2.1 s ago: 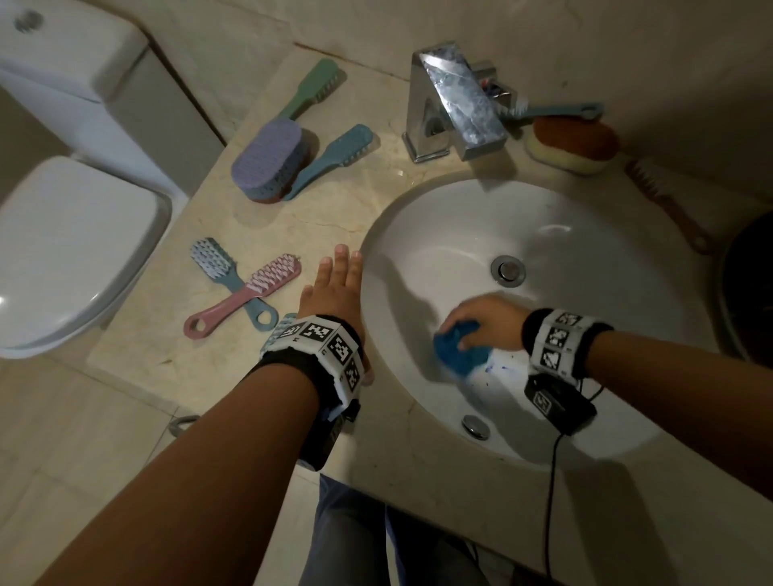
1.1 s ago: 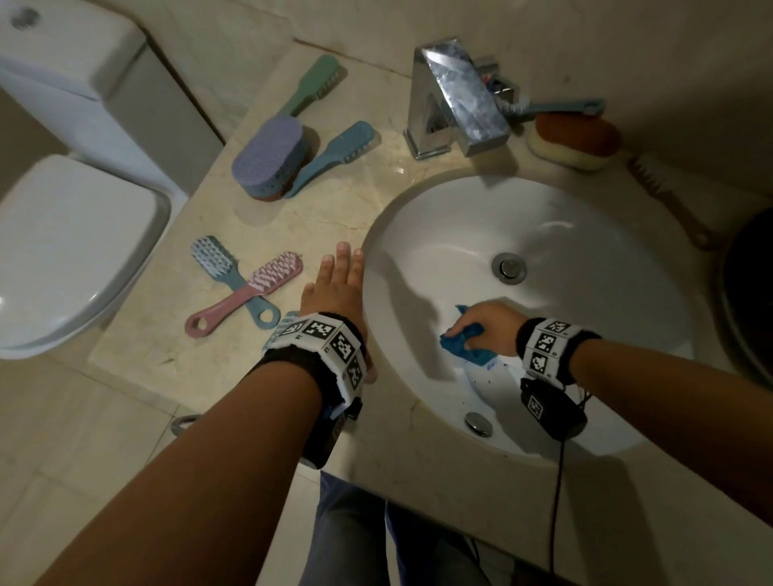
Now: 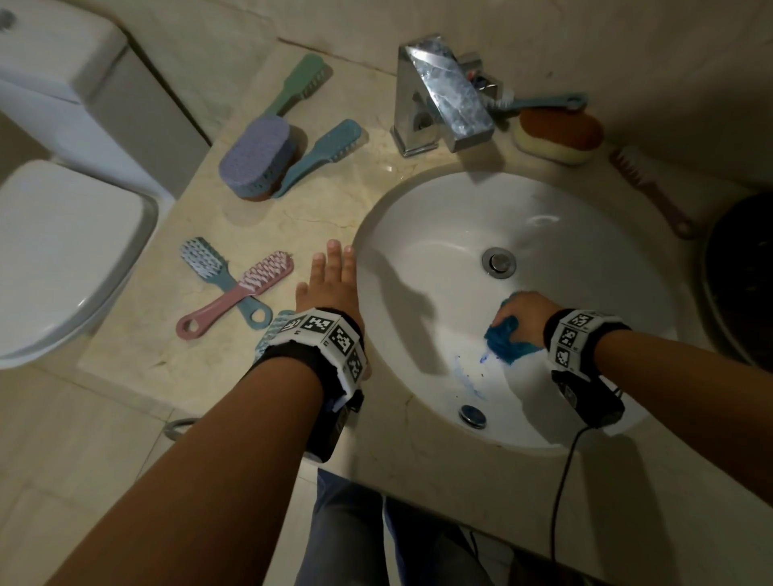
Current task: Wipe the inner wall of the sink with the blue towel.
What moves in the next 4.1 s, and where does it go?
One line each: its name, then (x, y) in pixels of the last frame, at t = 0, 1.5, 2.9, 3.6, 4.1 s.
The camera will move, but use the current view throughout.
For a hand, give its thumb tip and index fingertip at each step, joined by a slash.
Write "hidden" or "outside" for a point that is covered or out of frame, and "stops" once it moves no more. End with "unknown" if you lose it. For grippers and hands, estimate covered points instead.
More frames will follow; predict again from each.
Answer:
blue towel: (508, 337) (476, 368) (478, 366) (424, 347) (448, 365)
left hand: (352, 333)/(343, 246) (374, 380)/(348, 262) stops
right hand: (508, 337)/(493, 327) (469, 378)/(462, 348) (501, 374)/(474, 373) (438, 347)/(416, 326) (465, 374)/(452, 351)

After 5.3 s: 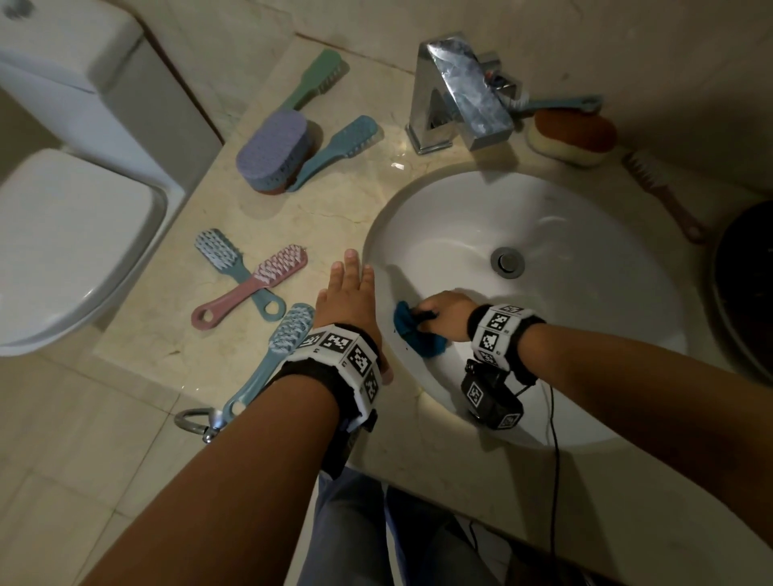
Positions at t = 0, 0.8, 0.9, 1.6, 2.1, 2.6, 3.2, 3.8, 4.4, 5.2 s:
blue towel: (417, 331) (436, 366) (446, 354) (450, 382) (429, 360) (517, 397) (493, 392) (448, 299) (396, 291) (422, 347)
left hand: (383, 374)/(364, 260) (385, 375)/(364, 259) (385, 376)/(364, 259) (385, 376)/(363, 260) (385, 375)/(364, 259) (385, 375)/(364, 259) (383, 373)/(364, 260) (384, 373)/(364, 252) (384, 372)/(352, 247) (385, 372)/(351, 246)
right hand: (420, 328)/(412, 319) (449, 374)/(433, 351) (460, 364)/(445, 340) (471, 392)/(442, 365) (435, 372)/(427, 350) (542, 410)/(510, 386) (491, 404)/(488, 390) (447, 311)/(447, 286) (417, 299)/(394, 287) (442, 351)/(410, 338)

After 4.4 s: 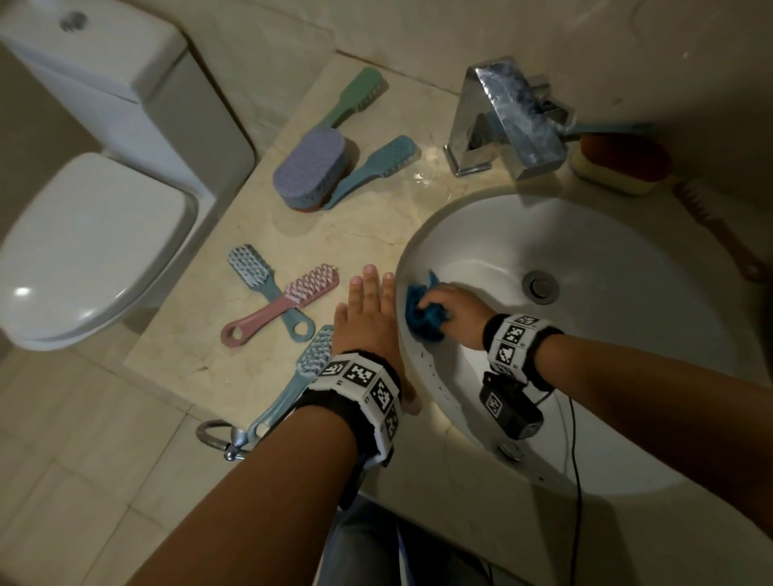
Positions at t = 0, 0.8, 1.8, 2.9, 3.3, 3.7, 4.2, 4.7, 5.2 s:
blue towel: (424, 313) (449, 373) (450, 387) (465, 317) (435, 355) (428, 360) (460, 332) (436, 379) (465, 359)
right hand: (446, 323)/(422, 309) (470, 379)/(437, 363) (453, 407)/(437, 372) (471, 334)/(457, 299) (447, 381)/(423, 338) (435, 377)/(417, 357) (461, 338)/(458, 320) (444, 392)/(423, 369) (476, 367)/(457, 345)

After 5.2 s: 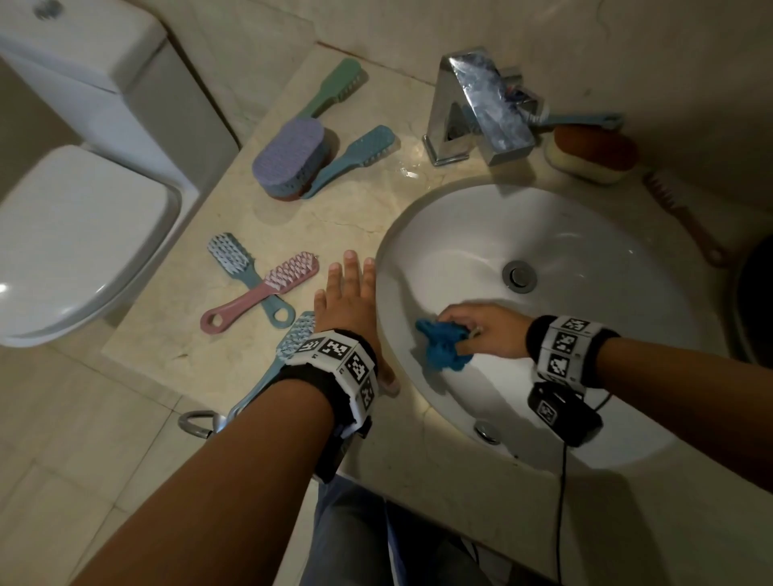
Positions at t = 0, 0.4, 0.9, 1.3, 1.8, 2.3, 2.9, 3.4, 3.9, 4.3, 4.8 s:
blue towel: (444, 344) (427, 358) (426, 333) (511, 402) (516, 443) (521, 447) (525, 406) (472, 311) (431, 293) (484, 287) (441, 352)
right hand: (455, 352)/(437, 332) (423, 368)/(416, 346) (437, 345)/(427, 331) (514, 410)/(500, 398) (511, 452)/(496, 438) (516, 453)/(503, 443) (523, 413)/(513, 398) (475, 315)/(467, 303) (434, 293)/(428, 300) (479, 282)/(485, 279) (455, 364)/(433, 342)

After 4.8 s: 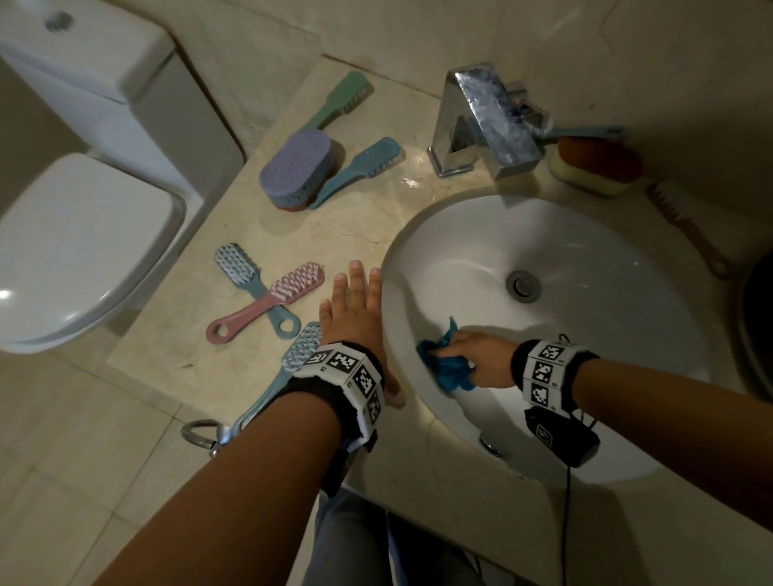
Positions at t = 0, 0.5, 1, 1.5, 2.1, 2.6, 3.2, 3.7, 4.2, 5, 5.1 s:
blue towel: (446, 362) (470, 321) (454, 363) (429, 355) (451, 326) (421, 370) (438, 341) (409, 348) (442, 328) (470, 314) (450, 331)
right hand: (460, 374)/(437, 352) (483, 319)/(483, 331) (464, 384)/(446, 368) (435, 372)/(428, 366) (451, 320)/(447, 302) (411, 354)/(405, 351) (427, 331)/(425, 312) (408, 351)/(399, 329) (432, 324)/(431, 300) (468, 313)/(460, 295) (451, 333)/(437, 317)

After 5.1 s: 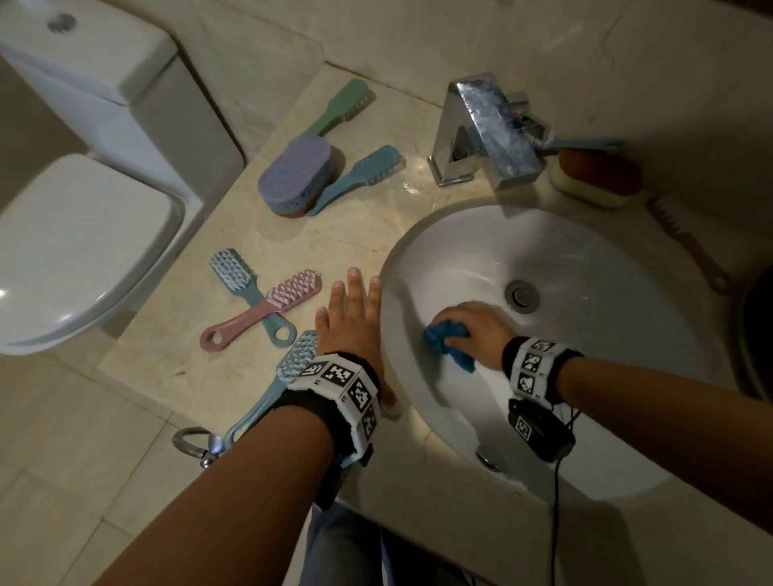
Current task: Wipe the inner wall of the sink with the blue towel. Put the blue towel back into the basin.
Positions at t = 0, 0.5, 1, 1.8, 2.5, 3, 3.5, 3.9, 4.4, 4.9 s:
blue towel: (448, 341) (502, 308) (494, 321) (509, 315) (533, 324) (624, 336) outside hidden hidden hidden
left hand: (391, 406)/(372, 275) (393, 407)/(372, 274) (393, 408)/(372, 273) (392, 409)/(373, 273) (408, 370)/(390, 269) (610, 333)/(625, 255) outside unknown
right hand: (449, 343)/(435, 326) (506, 309)/(496, 295) (502, 326)/(486, 310) (512, 315)/(503, 299) (554, 306)/(546, 293) (701, 330)/(693, 300) unknown

